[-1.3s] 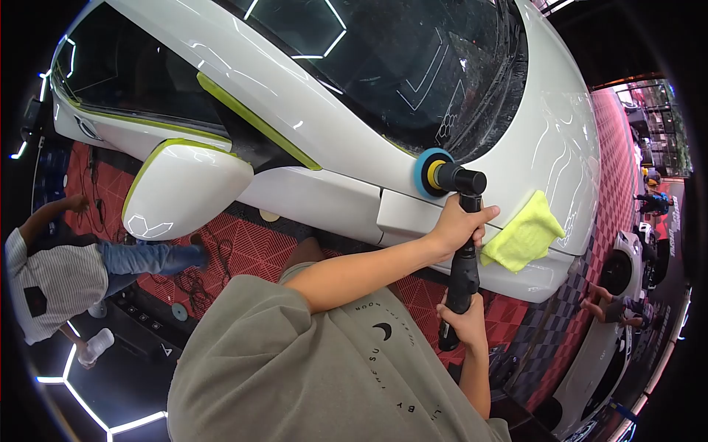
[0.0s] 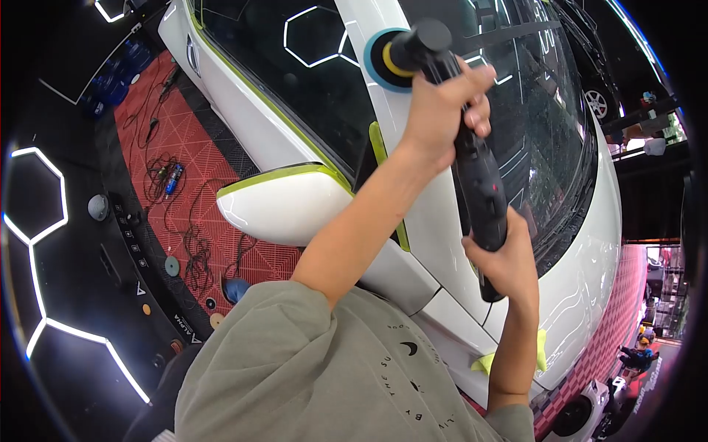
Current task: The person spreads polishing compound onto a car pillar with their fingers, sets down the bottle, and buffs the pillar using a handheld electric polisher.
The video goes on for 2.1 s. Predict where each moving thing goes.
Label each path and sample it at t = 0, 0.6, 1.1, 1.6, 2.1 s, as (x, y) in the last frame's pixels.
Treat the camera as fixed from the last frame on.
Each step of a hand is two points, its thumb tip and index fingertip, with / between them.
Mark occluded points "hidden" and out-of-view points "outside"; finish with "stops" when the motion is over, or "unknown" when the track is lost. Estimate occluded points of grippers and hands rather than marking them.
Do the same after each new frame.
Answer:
black electric polisher with blue pad: (459, 138) (436, 233) (426, 283) (453, 322) (471, 353)
left hand: (491, 72)/(469, 85) (478, 247)/(461, 235) (468, 306)/(459, 293) (480, 347)/(476, 337) (492, 373)/(488, 364)
right hand: (472, 239)/(479, 216) (445, 316)/(456, 299) (434, 346)/(446, 332) (436, 373)/(447, 362) (446, 396)/(455, 390)

